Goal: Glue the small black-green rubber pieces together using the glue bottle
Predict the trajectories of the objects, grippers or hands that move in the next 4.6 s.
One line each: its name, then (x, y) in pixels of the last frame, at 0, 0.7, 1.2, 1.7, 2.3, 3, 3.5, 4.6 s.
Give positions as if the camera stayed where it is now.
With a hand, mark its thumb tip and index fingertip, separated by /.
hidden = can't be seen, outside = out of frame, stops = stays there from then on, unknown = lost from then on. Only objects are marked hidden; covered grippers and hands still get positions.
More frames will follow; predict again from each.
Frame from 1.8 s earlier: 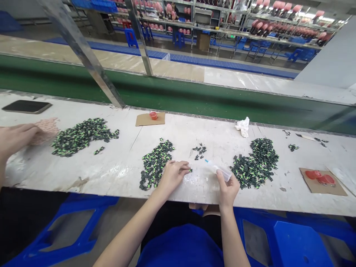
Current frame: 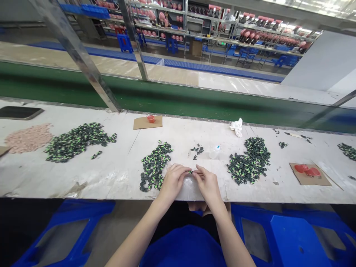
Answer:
white glue bottle with blue tip: (215, 151) (215, 151) (215, 151) (215, 151) (219, 166) (210, 169) (210, 169) (218, 155)
small black-green rubber piece: (191, 171) (193, 178) (217, 174) hidden hidden hidden hidden hidden
left hand: (185, 171)/(192, 171) (187, 176)/(194, 178) (196, 177)/(201, 167) (162, 158)/(171, 158) (190, 172)/(192, 168) stops
right hand: (194, 173)/(191, 166) (193, 179)/(197, 175) (220, 173)/(219, 173) (210, 157)/(217, 152) (216, 167)/(217, 167) (210, 168)/(214, 179) (211, 168)/(216, 180) (211, 158)/(224, 158)

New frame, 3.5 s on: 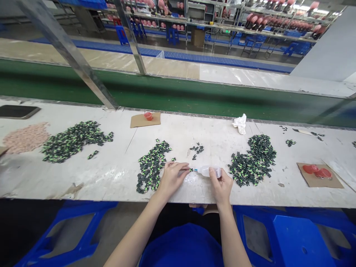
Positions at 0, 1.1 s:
white glue bottle with blue tip: (209, 171) (218, 155)
right hand: (211, 169)/(216, 181) (212, 158)/(226, 158)

